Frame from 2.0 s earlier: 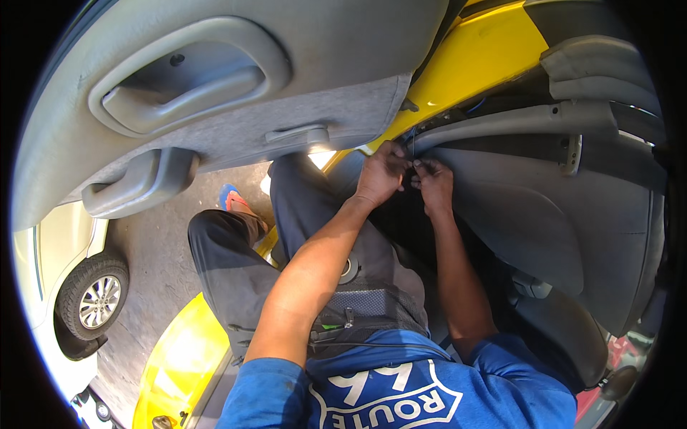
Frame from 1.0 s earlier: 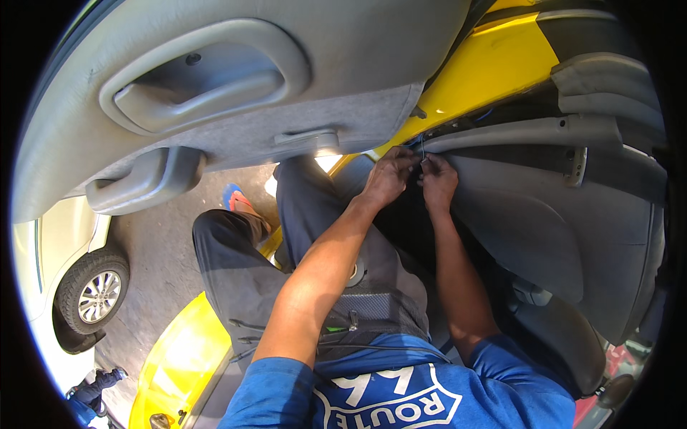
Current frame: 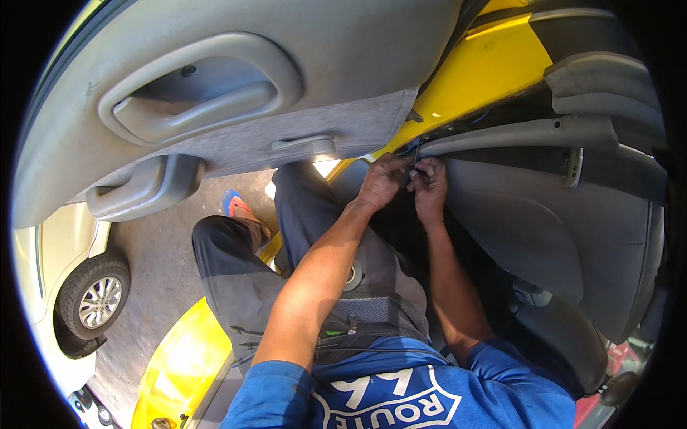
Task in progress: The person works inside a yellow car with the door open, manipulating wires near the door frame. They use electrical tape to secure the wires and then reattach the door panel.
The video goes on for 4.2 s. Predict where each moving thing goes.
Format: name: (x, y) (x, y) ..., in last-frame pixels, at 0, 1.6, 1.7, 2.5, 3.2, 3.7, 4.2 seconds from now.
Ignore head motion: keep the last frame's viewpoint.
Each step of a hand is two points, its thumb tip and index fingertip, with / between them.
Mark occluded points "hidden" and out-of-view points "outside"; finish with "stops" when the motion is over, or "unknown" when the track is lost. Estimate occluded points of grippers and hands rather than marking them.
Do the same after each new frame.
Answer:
thin blue and black wires: (414, 163) (407, 166) (407, 166) (410, 169) (405, 159) (402, 160) (384, 178)
left hand: (403, 166)/(412, 154) (397, 172)/(395, 168) (398, 172)/(397, 169) (406, 167)/(401, 161) (408, 170)/(403, 168) (399, 166)/(392, 162) (372, 191)/(374, 175)
right hand: (412, 173)/(422, 162) (416, 183)/(417, 156) (416, 184)/(417, 156) (420, 197)/(418, 174) (416, 258)/(413, 239) (435, 271)/(431, 255) (429, 307)/(425, 298)

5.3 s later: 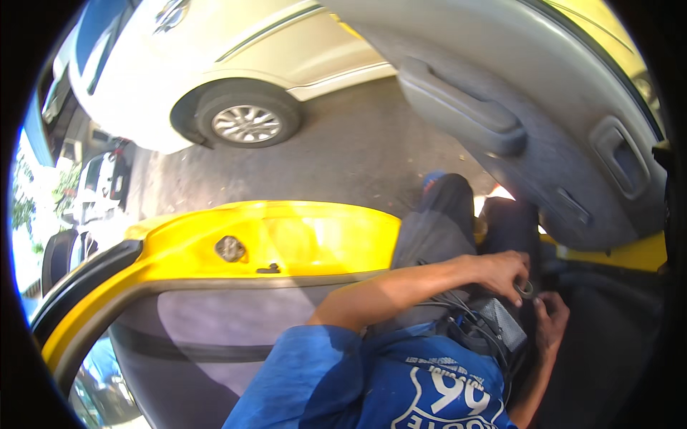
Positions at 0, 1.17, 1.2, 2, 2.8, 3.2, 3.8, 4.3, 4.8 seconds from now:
roll of black electrical tape: (524, 287) (501, 268) (499, 267) (528, 301) hidden hidden hidden (503, 288) (501, 325)
left hand: (513, 304)/(515, 287) (502, 287)/(496, 268) (503, 286)/(497, 267) (531, 306)/(531, 298) (547, 308)/(525, 296) (543, 299)/(526, 285) (540, 298)/(529, 284) (527, 320)/(532, 289) (518, 348)/(545, 325)
right hand: (536, 299)/(537, 298) (543, 289)/(545, 294) (544, 290)/(547, 295) (550, 317)/(550, 308) (522, 314)/(526, 290) (524, 307)/(524, 305) (525, 304)/(528, 294) (525, 312)/(526, 305) (524, 355)/(528, 348)

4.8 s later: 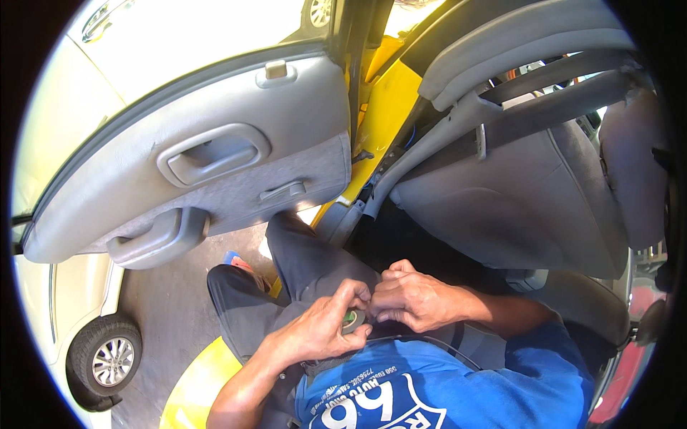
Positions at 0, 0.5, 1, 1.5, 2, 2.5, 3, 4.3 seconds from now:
roll of black electrical tape: (351, 319) (329, 288) hidden hidden hidden (324, 292) stops
thin blue and black wires: (363, 195) (363, 195) (371, 194) (373, 197) (373, 195) (374, 196) stops
left hand: (367, 330)/(362, 295) (345, 295)/(339, 267) (373, 205)/(371, 194) (374, 206)/(376, 201) (376, 203)/(372, 195) (372, 202)/(365, 195) (372, 201)/(370, 195) (375, 205)/(374, 200)
right hand: (384, 322)/(379, 315) (407, 239)/(407, 234) (401, 202)/(399, 196) (382, 200)/(379, 194) (383, 204)/(381, 196) (382, 206)/(381, 197) (383, 201)/(385, 196) (384, 197)/(385, 195)

